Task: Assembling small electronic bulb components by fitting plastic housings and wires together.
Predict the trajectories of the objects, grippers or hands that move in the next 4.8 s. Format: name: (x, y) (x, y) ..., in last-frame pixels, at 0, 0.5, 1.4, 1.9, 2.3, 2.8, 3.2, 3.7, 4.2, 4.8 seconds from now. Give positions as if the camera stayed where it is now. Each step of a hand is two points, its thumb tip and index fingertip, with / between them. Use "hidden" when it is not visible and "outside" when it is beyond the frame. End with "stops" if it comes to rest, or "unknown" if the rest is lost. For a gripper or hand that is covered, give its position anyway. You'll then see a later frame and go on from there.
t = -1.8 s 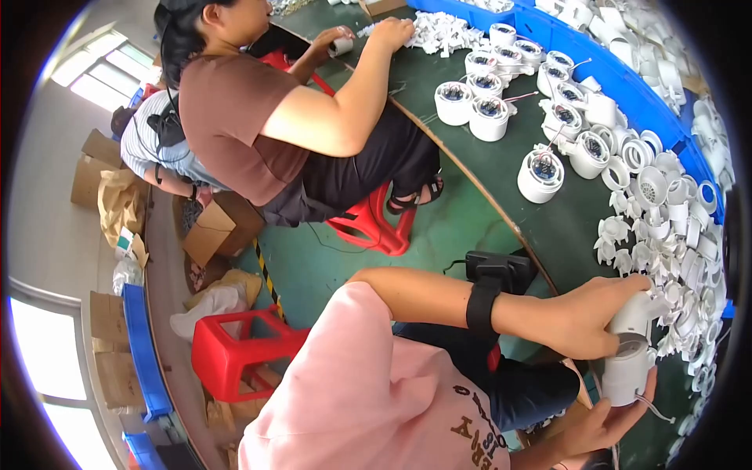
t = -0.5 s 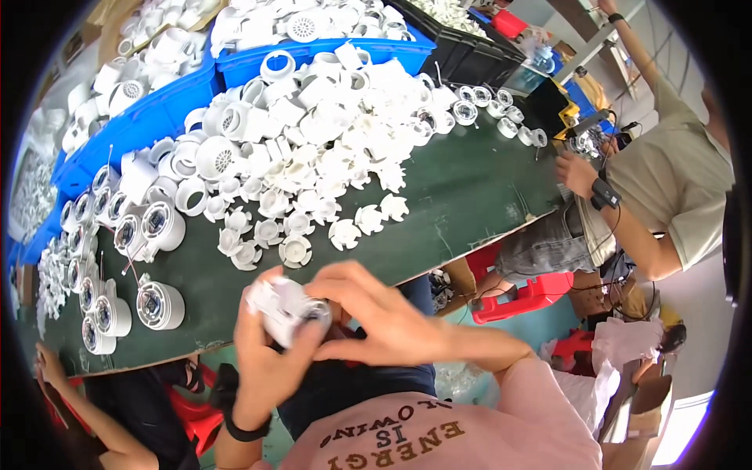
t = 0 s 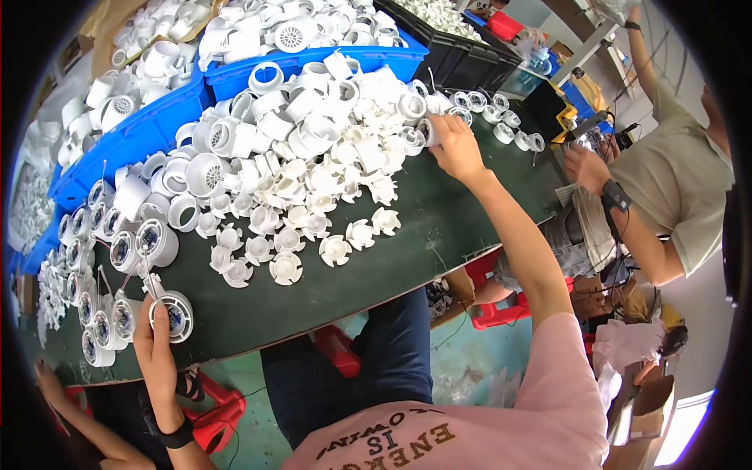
white cylindrical inner assembly with wire: (172, 318) (159, 301) stops
round wired circuit module: (431, 130) (406, 205) (426, 212) (398, 269) (319, 340) (289, 316) (299, 335) (325, 338) (358, 332) (368, 334)
white petal-shaped insert: (385, 221) (385, 221) (420, 219) (392, 292) (351, 346) (340, 309) (336, 324) hidden hidden hidden
white plastic ring cover: hidden hidden hidden hidden (366, 149) (361, 274) (360, 314) (352, 327) (369, 327) (376, 338)
assembled white bulb unit: (128, 318) (116, 302) stops
left hand: (157, 308)/(162, 294) (338, 293)/(330, 256) (361, 239)/(363, 223) (352, 253)/(401, 250) (342, 317)/(338, 308) (326, 287)/(327, 266) (305, 304)/(319, 297) (314, 314)/(326, 301) (329, 313)/(345, 295) (343, 332)/(349, 308)
right hand: (436, 148)/(431, 119) (398, 219)/(405, 193) (434, 217)/(434, 187) (431, 284)/(394, 228) (387, 158)/(355, 128) (356, 293)/(352, 246) (353, 334)/(358, 284) (337, 343)/(344, 295) (356, 346)/(363, 303) (367, 359)/(351, 297)

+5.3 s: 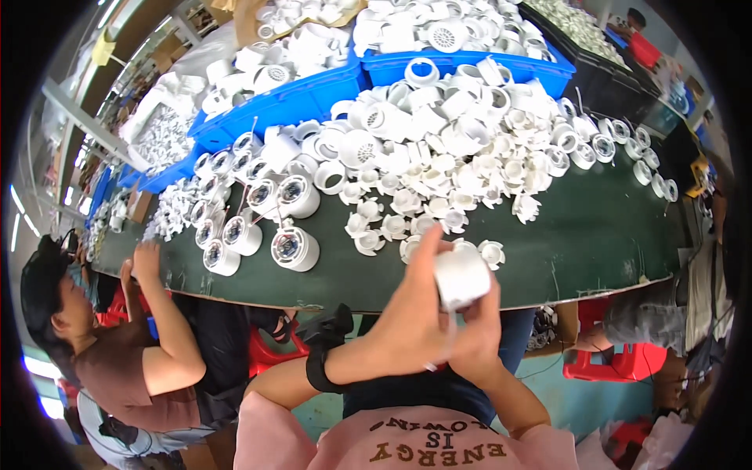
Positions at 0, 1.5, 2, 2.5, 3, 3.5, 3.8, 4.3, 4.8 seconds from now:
round wired circuit module: (463, 289) (445, 324) (438, 343) (458, 321) (311, 284) (295, 262) (286, 250) stops
white plastic ring cover: (459, 268) (432, 323) hidden hidden hidden hidden hidden hidden hidden
white outer housing with hinge bracket: hidden (405, 325) (408, 342) (433, 316) (314, 285) (295, 254) stops
round wired circuit module: (603, 148) (603, 148) (603, 148) (603, 148) (601, 148) (601, 187) (498, 240) (559, 245) (548, 249)
white petal-shaped insert: (491, 254) (491, 254) (491, 254) (491, 254) (491, 254) (491, 254) (511, 254) (540, 255) hidden
left hand: (480, 329)/(443, 230) (426, 359)/(409, 294) (423, 388)/(407, 313) (441, 350)/(424, 278) (310, 274)/(316, 264) (294, 250)/(289, 243) (470, 288)/(472, 248) unknown
right hand: (434, 312)/(479, 250) (434, 359)/(440, 294) (424, 370)/(435, 310) (438, 359)/(463, 292) (572, 167)/(587, 148) (590, 186)/(599, 168) (490, 257)/(515, 236) (564, 251)/(565, 222) (544, 266)/(549, 227)

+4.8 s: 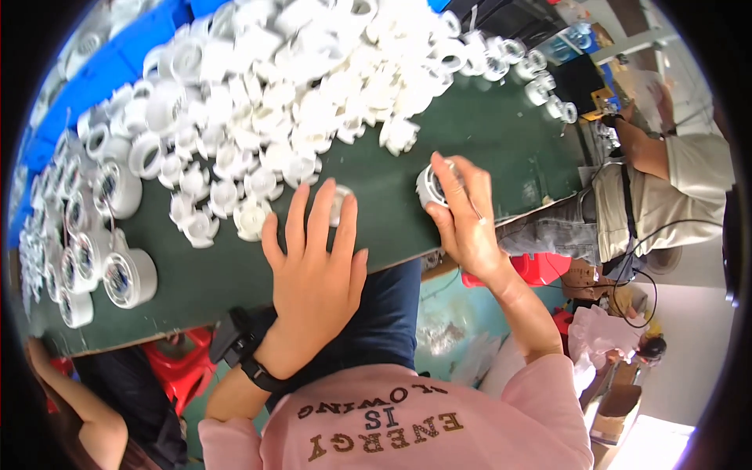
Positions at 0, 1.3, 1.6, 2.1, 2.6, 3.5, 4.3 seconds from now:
round wired circuit module: (437, 186) (249, 321) (269, 345) (338, 385) (366, 323) (449, 267) (358, 330)
white petal-shaped insert: hidden (307, 283) (306, 305) hidden hidden hidden hidden
white plastic ring cover: hidden (335, 277) (336, 299) (357, 329) (344, 257) (397, 277) (334, 311)
white outer housing with hinge bracket: hidden hidden hidden hidden hidden (206, 179) (302, 328)
left hand: (353, 255)/(353, 202) (296, 276)/(293, 249) (275, 284)/(295, 260) (324, 333)/(322, 278) (377, 310)/(310, 205) (169, 148)/(196, 146) (308, 324)/(294, 273)
right hand: (435, 205)/(437, 160) (327, 310)/(335, 232) (337, 320)/(326, 258) (362, 353)/(327, 262) (353, 297)/(364, 211) (428, 260)/(411, 237) (358, 326)/(350, 250)

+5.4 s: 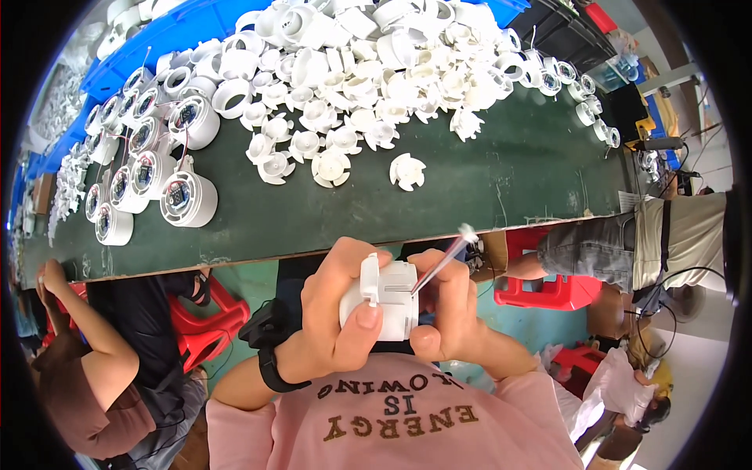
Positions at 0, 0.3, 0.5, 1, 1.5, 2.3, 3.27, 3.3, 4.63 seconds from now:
round wired circuit module: (410, 300) (415, 297) (383, 249) (229, 208) (219, 196) (203, 175) stops
white outer housing with hinge bracket: (376, 302) (384, 299) (357, 234) (225, 205) (221, 195) (213, 181) stops
round wired circuit module: hidden hidden (516, 80) (500, 80) (550, 127) (565, 150) (579, 160) (579, 161) (541, 132)
white petal-shaped insert: hidden hidden hidden hidden hidden (524, 130) hidden hidden (526, 145)
left hand: (377, 306)/(383, 259) (383, 312)/(384, 258) (328, 228)/(339, 197) (221, 200)/(209, 173) (286, 164)/(271, 127) (471, 112)/(475, 99) (524, 130)/(512, 120) (524, 124)/(507, 119) (376, 266)/(385, 260)
right hand: (396, 357)/(415, 259) (393, 333)/(416, 254) (365, 290)/(407, 216) (497, 96)/(499, 65) (545, 119)/(538, 104) (572, 148)/(559, 131) (580, 157)/(566, 138) (581, 158)/(566, 138) (546, 141)/(542, 120)

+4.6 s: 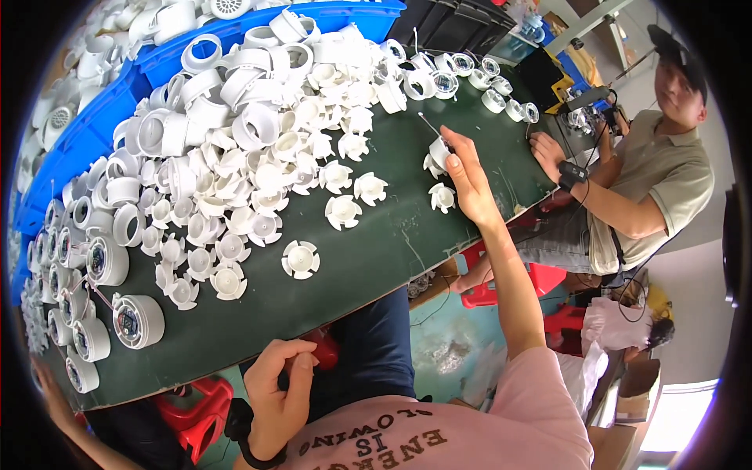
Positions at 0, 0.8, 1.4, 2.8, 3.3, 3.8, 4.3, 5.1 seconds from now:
round wired circuit module: (442, 153) (340, 303) (246, 331) (230, 375) (274, 413) (218, 427) (260, 409) (280, 410)
white petal-shaped insert: (432, 166) (337, 325) (278, 328) hidden hidden hidden hidden hidden
white plastic ring cover: hidden hidden (354, 285) (256, 366) (281, 405) (234, 425) (276, 404) (298, 402)
left hand: (303, 356)/(310, 347) (307, 289)/(345, 256) (223, 327)/(249, 290) (215, 375)/(229, 339) (278, 417)/(261, 383) (193, 431)/(224, 388) (239, 408)/(265, 375) (280, 415)/(283, 370)
right hand: (452, 156)/(444, 131) (385, 289)/(332, 238) (373, 251)/(371, 245) (259, 375)/(243, 334) (291, 422)/(252, 367) (301, 414)/(279, 381) (302, 394)/(287, 378) (310, 409)/(296, 402)

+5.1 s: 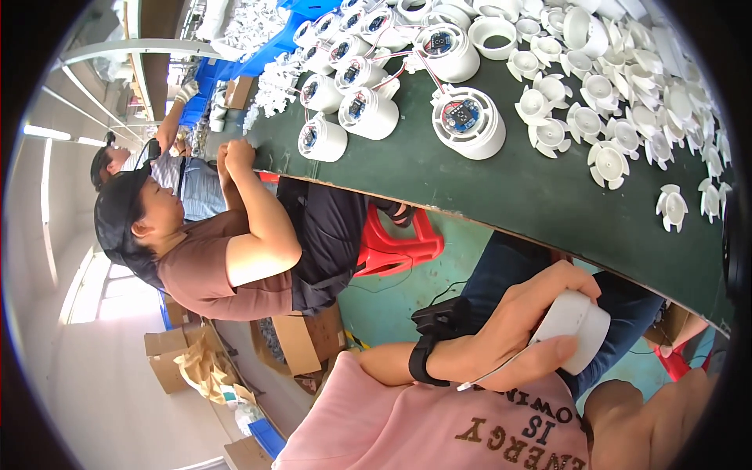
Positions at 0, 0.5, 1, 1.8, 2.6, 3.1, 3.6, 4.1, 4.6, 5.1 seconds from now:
round wired circuit module: (560, 329) (567, 277) (685, 227) (648, 243) (631, 326) (605, 309) (598, 289) (350, 183) (378, 173) (366, 138)
white plastic ring cover: (586, 338) (598, 271) (681, 199) (644, 211) (613, 316) hidden hidden hidden hidden hidden
white outer housing with hinge bracket: hidden hidden hidden outside (588, 311) (594, 310) (596, 271) (370, 188) (391, 174) (383, 144)
left hand: (567, 336)/(594, 294) (580, 271)/(583, 228) (589, 51)/outside outside (584, 355)/(609, 203) (564, 286)/(596, 240) (582, 319)/(595, 214) (357, 164)/(375, 150) (377, 150)/(383, 152) (347, 157)/(338, 146)
right hand: (585, 354)/(581, 336) (620, 358)/(636, 335) (664, 236)/(698, 191) (620, 249)/(672, 208) (595, 354)/(657, 259) (557, 344)/(622, 255) (556, 307)/(629, 244) unknown

